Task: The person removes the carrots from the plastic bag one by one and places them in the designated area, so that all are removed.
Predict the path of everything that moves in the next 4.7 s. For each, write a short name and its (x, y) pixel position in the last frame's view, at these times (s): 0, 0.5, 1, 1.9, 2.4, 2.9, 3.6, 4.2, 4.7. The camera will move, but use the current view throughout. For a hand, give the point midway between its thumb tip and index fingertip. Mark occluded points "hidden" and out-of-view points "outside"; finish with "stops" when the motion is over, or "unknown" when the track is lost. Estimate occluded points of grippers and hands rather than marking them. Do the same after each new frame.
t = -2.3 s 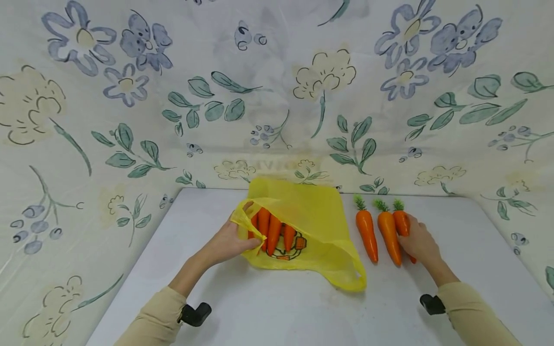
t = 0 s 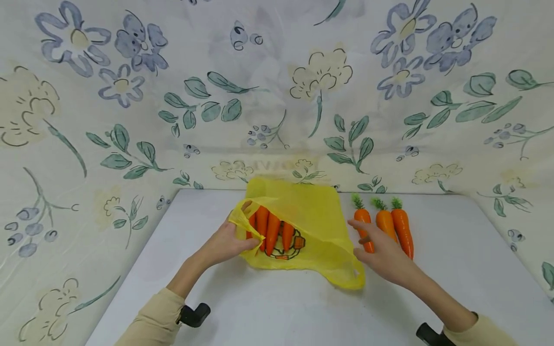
right hand: (336, 235) (310, 253) (295, 255) (283, 235) (278, 236) unknown

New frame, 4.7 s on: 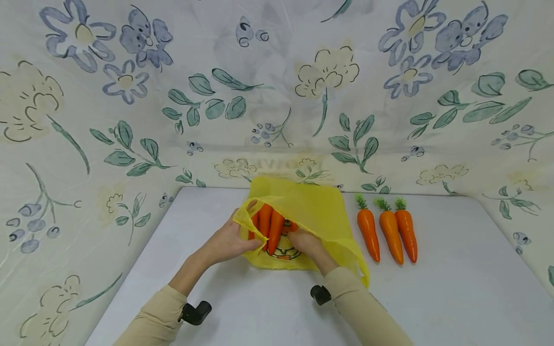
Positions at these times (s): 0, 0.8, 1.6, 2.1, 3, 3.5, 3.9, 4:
orange toy carrot: (294, 230) (292, 236) (282, 243) (288, 248) (290, 251) (295, 252) (306, 239) (314, 231)
right hand: (279, 231) (277, 234) (263, 233) (267, 240) (276, 248) (281, 250) (291, 237) (299, 229)

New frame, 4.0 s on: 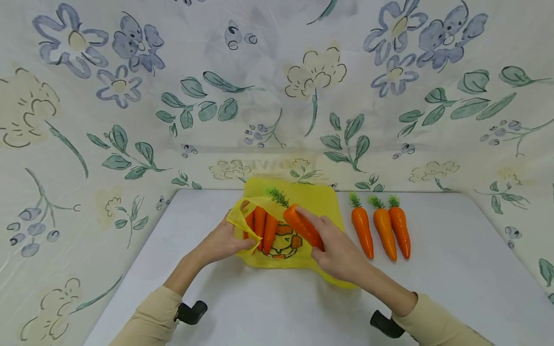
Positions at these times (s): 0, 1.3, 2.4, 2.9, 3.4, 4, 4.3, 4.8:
orange toy carrot: (305, 229) (414, 208) (413, 229) stops
right hand: (291, 227) (394, 201) (395, 222) (394, 223) (387, 221) (364, 221) (352, 223) (337, 226)

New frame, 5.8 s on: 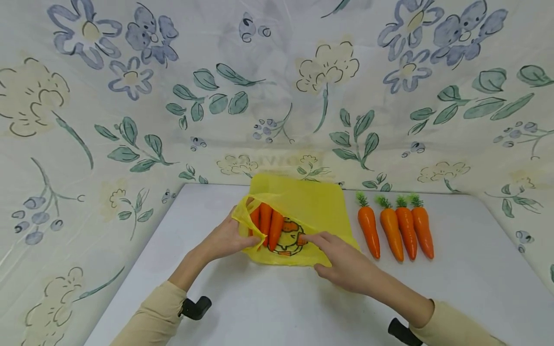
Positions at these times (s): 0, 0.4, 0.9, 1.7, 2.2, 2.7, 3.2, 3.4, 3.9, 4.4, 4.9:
orange toy carrot: (276, 226) (276, 226) (276, 226) (276, 227) (275, 229) (280, 228) (283, 229) (284, 230) (286, 233) (284, 234) (278, 233)
right hand: (292, 251) (281, 252) (270, 240) (260, 229) (258, 225) (261, 227) (265, 237) (264, 235) (267, 232) (265, 231) (259, 237)

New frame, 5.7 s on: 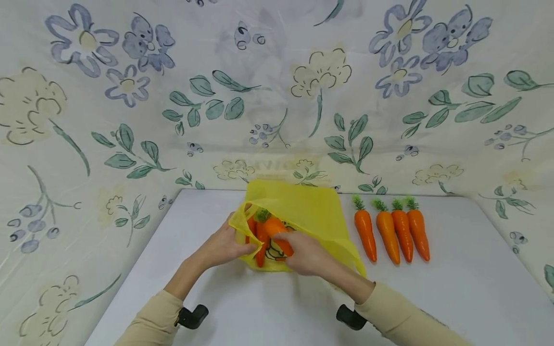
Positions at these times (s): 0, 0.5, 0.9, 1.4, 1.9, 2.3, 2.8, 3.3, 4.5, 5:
orange toy carrot: (283, 239) (291, 246) (293, 249) (301, 253) (312, 251) (319, 238) (346, 218) (386, 208) (438, 228) (437, 231)
right hand: (268, 248) (277, 256) (281, 260) (290, 266) (300, 263) (308, 250) (334, 229) (368, 217) (418, 231) unknown

